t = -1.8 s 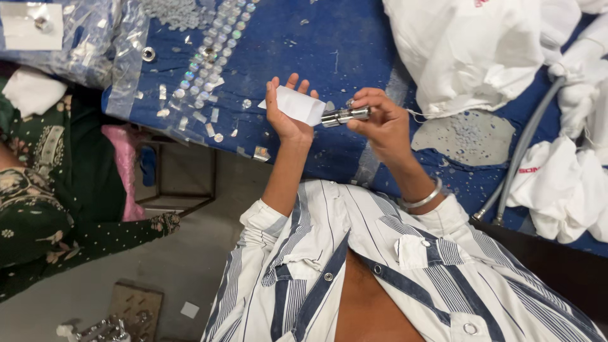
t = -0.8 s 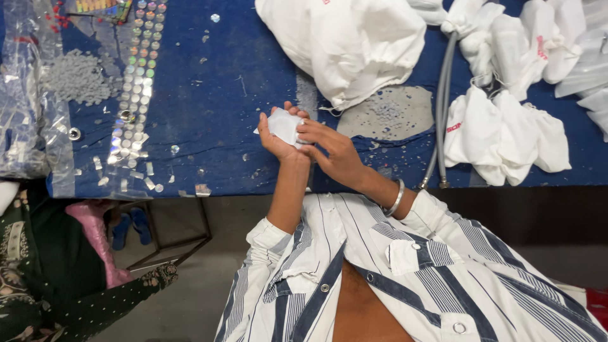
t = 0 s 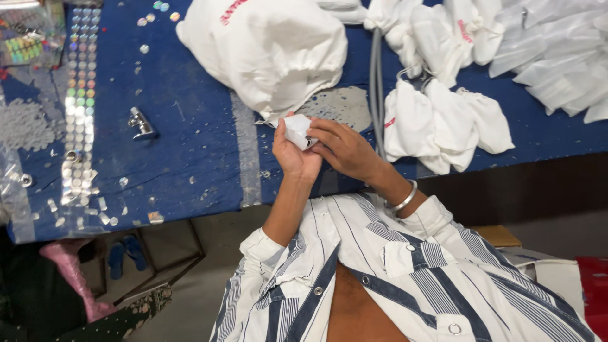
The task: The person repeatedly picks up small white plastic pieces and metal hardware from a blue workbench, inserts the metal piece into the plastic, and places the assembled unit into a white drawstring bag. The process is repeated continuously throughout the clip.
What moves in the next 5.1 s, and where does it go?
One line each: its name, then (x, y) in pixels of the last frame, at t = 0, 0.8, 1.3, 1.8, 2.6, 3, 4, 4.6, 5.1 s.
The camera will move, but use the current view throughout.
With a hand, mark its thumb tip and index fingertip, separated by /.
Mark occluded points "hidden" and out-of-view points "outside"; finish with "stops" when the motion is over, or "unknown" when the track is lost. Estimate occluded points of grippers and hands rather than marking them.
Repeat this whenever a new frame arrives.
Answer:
small white plastic pouch: (298, 130) (370, 141) (489, 92) hidden hidden hidden hidden hidden hidden
small white plastic pouch: hidden hidden hidden hidden hidden hidden (349, 96) (330, 136) (328, 135)
left hand: (280, 122)/(293, 112) (348, 123)/(365, 125) (421, 138)/(431, 140) (419, 166)/(422, 150) (383, 165)/(384, 158) (340, 162)/(337, 151) (324, 100)/(315, 80) (319, 135)/(318, 127) (318, 135)/(317, 134)
right hand: (314, 152)/(312, 132) (376, 171)/(385, 134) (493, 88)/(512, 67) outside (348, 123)/(339, 107) (327, 93)/(331, 75) (364, 92)/(360, 90) (350, 152)/(358, 128) (353, 155)/(355, 147)

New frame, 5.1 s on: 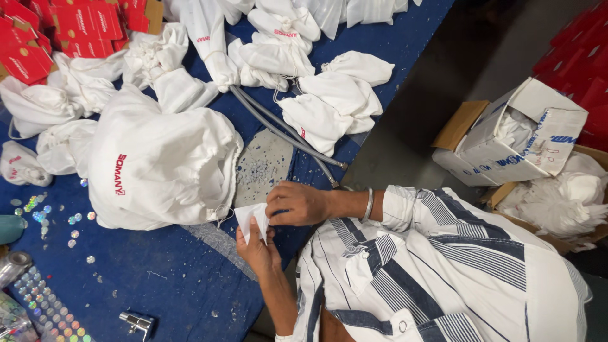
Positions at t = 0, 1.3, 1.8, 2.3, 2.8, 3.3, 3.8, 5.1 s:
small white plastic pouch: (253, 220) (259, 255) (231, 292) (211, 340) outside outside (183, 306) hidden
chrome angle valve: (138, 323) (138, 323) (138, 323) (138, 323) (138, 323) (165, 341) (203, 302) hidden
left hand: (251, 219)/(251, 217) (263, 259)/(268, 256) (228, 329)/(225, 306) outside/(181, 340) outside outside (160, 324)/(155, 302) (324, 161)/(338, 151)
right hand: (277, 224)/(272, 220) (264, 257)/(258, 257) (257, 276)/(233, 279) outside/(223, 341) (130, 315)/(109, 341) (179, 329)/(174, 324) (206, 314)/(202, 299) outside

